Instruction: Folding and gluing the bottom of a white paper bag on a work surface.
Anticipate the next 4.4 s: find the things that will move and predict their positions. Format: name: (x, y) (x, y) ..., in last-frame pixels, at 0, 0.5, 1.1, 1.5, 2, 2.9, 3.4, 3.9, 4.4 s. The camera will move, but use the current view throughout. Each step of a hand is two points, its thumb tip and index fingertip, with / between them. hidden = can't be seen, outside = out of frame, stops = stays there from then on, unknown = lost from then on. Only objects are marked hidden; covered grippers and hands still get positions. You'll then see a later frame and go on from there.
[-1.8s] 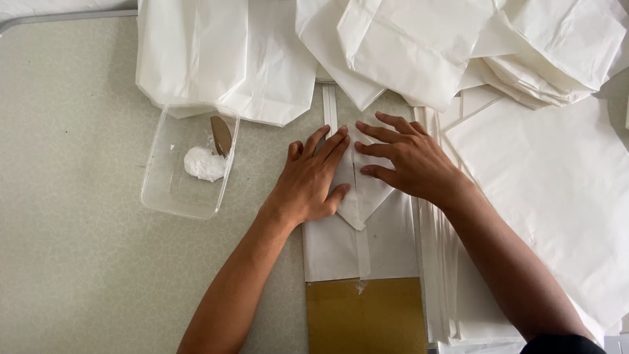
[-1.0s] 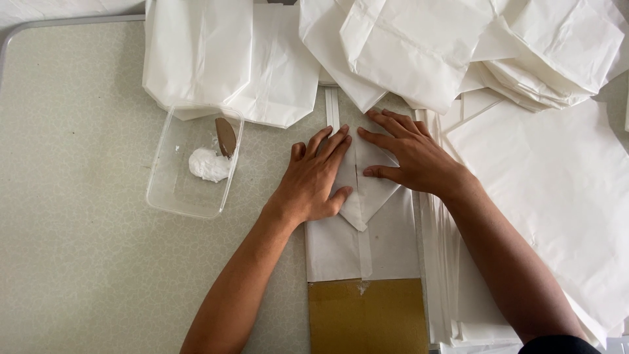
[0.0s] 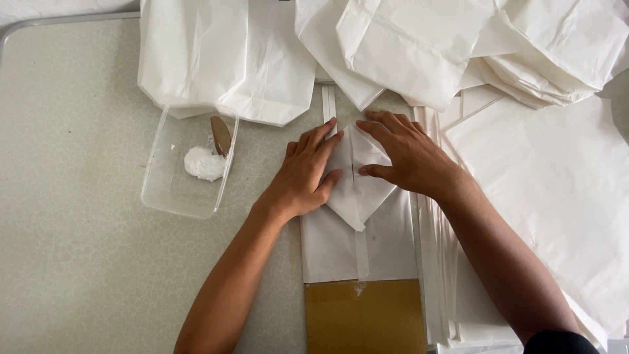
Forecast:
left hand: (336, 174)/(342, 135) (337, 175)/(343, 143) (342, 172)/(341, 137) (337, 155)/(338, 142) (341, 160)/(345, 152) (334, 166)/(346, 135) (330, 153)/(337, 149) (339, 175)/(339, 171) (354, 184)/(341, 185)
right hand: (358, 173)/(356, 126) (363, 174)/(367, 137) (363, 153)/(357, 145) (364, 153)/(367, 131) (363, 170)/(374, 149) (360, 150)/(355, 146) (363, 152)/(362, 137) (360, 175)/(357, 166) (376, 195)/(359, 180)

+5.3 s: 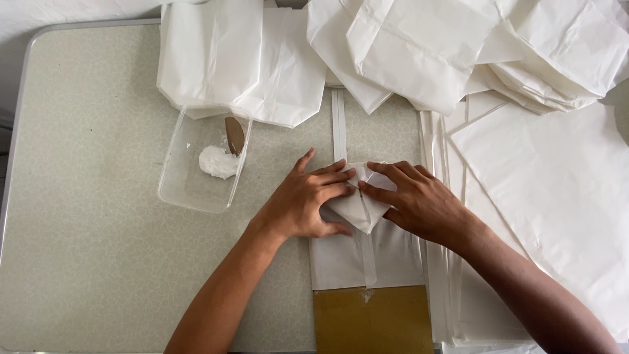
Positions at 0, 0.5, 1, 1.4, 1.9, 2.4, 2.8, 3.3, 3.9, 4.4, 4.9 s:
left hand: (355, 237)/(354, 193) (348, 222)/(342, 211) (354, 199)/(340, 202) (358, 198)/(349, 192) (361, 197)/(359, 195) (358, 189)/(355, 185) (356, 193)/(355, 187) (357, 184)/(360, 171) (353, 188)/(357, 164) (357, 193)/(355, 160) (351, 184)/(354, 164)
right hand: (380, 210)/(361, 187) (373, 214)/(366, 206) (367, 189)/(374, 194) (371, 193)/(371, 193) (369, 190)/(367, 187) (367, 180)/(368, 180) (369, 179)/(370, 173) (365, 181)/(366, 164) (363, 171)/(366, 163) (356, 185)/(364, 166) (363, 159)/(366, 163)

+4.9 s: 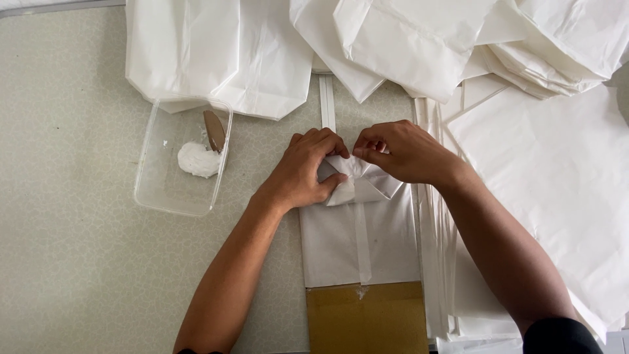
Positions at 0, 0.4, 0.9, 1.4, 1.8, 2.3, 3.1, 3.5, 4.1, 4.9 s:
brown glue spreader: (213, 130) (213, 130) (213, 130) (213, 130) (213, 130) (213, 130) (213, 130) (213, 130) (194, 137) (217, 121)
left hand: (344, 180)/(346, 159) (343, 174)/(344, 169) (357, 208)/(342, 174) (354, 190)/(348, 182) (348, 198)/(347, 194) (356, 215)/(354, 210) (346, 225)/(349, 182) (351, 185)/(338, 174) (332, 170)/(329, 169) (351, 181)/(343, 171)
right hand: (356, 153)/(359, 157) (385, 217)/(370, 206) (381, 230)/(375, 200) (379, 198)/(377, 193) (378, 179)/(363, 172) (369, 176)/(360, 175) (375, 211)/(354, 152) (320, 174)/(341, 159) (176, 140)/(198, 131) (231, 117)/(216, 102)

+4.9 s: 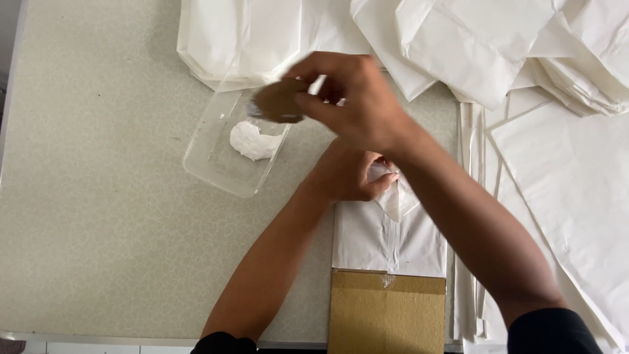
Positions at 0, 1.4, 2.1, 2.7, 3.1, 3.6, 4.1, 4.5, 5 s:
brown glue spreader: (278, 101) (405, 206) (408, 193) (404, 191) (388, 100) (269, 121) (277, 101) stops
left hand: (391, 177)/(383, 167) (376, 201)/(387, 162) (374, 203)/(387, 163) (375, 205)/(388, 162) (377, 192)/(389, 162) (382, 186)/(371, 166) (384, 184)/(371, 165) (378, 181)/(384, 153) (381, 182)/(392, 166)
right hand: (296, 99)/(286, 81) (415, 212)/(428, 203) (416, 200)/(434, 190) (413, 194)/(431, 188) (401, 147)/(415, 119) (290, 98)/(289, 109) (297, 92)/(295, 94) (365, 135)/(363, 118) (400, 238)/(398, 164)

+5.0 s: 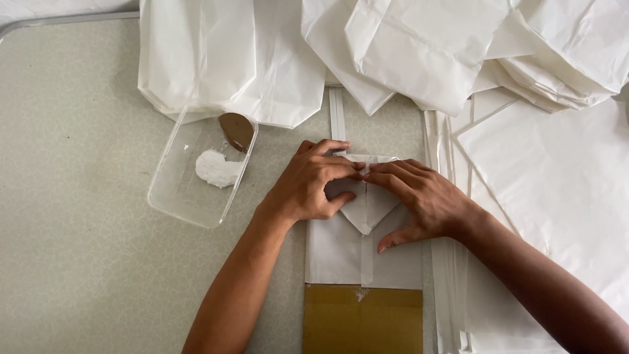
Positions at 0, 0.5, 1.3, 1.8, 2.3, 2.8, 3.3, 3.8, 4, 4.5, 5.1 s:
left hand: (351, 197)/(360, 181) (355, 190)/(360, 170) (343, 241)/(345, 213) (352, 235)/(353, 219) (362, 224)/(363, 218) (366, 228)/(366, 218) (371, 193)/(365, 193) (366, 197)/(368, 178) (367, 199)/(361, 187) (356, 211)/(358, 205) (358, 236)/(359, 199)
right hand: (373, 253)/(363, 179) (380, 219)/(372, 197) (373, 215)/(388, 208) (379, 218)/(381, 215) (380, 216)/(378, 214) (376, 215)/(384, 212) (376, 205)/(383, 181) (384, 194)/(389, 175) (381, 196)/(388, 179) (380, 236)/(386, 227) (382, 233)/(381, 217)

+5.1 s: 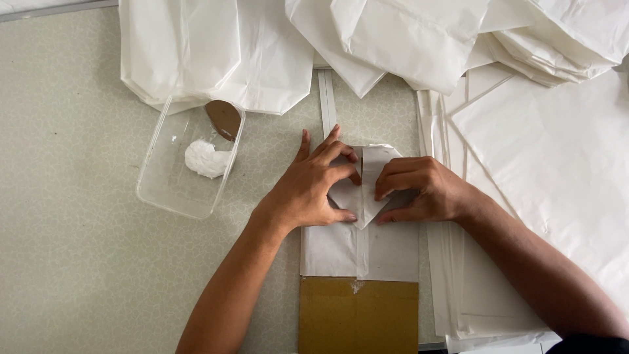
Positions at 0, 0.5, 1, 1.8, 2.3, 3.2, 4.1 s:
left hand: (353, 222)/(353, 185) (356, 221)/(354, 184) (344, 166)/(353, 163) (342, 167)/(351, 168) (352, 188)/(351, 176) (349, 202)/(346, 200) (353, 202)/(350, 200)
right hand: (377, 219)/(375, 202) (371, 215)/(371, 212) (369, 212)/(367, 204) (352, 218)/(350, 214) (357, 182)/(361, 180) (389, 197)/(387, 198) (386, 197)/(378, 193)

